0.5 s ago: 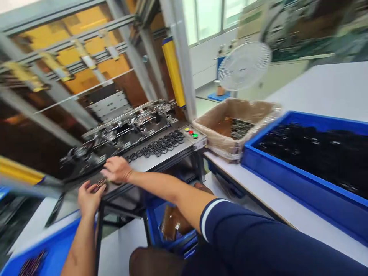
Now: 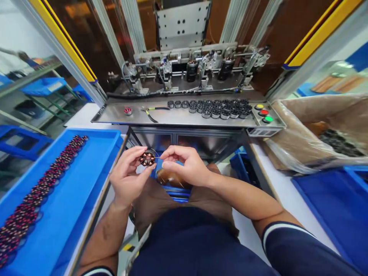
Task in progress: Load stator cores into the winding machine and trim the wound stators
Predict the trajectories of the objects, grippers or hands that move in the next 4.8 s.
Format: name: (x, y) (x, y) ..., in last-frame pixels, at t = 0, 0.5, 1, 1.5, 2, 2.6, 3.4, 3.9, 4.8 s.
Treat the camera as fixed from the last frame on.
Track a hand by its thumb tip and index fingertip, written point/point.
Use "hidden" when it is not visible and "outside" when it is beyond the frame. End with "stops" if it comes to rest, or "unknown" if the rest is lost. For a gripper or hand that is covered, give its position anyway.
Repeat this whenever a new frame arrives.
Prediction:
copper-wound stator: (148, 159) (158, 171) (161, 170) (163, 171) (166, 172) (170, 172) (169, 175) (162, 172) (165, 174)
left hand: (154, 164)/(145, 151) (166, 176)/(160, 159) (166, 175)/(165, 155) (173, 178)/(163, 151) (174, 177)/(171, 161) (182, 177)/(174, 159) (176, 175)/(174, 161) (172, 171)/(168, 157) (174, 174)/(172, 160)
right hand: (156, 165)/(161, 162) (176, 185)/(171, 179) (180, 170)/(180, 176) (178, 177)/(185, 184) (183, 178)/(186, 169) (182, 170)/(187, 175) (179, 167)/(182, 166) (178, 171)/(182, 173) (183, 169)/(181, 167)

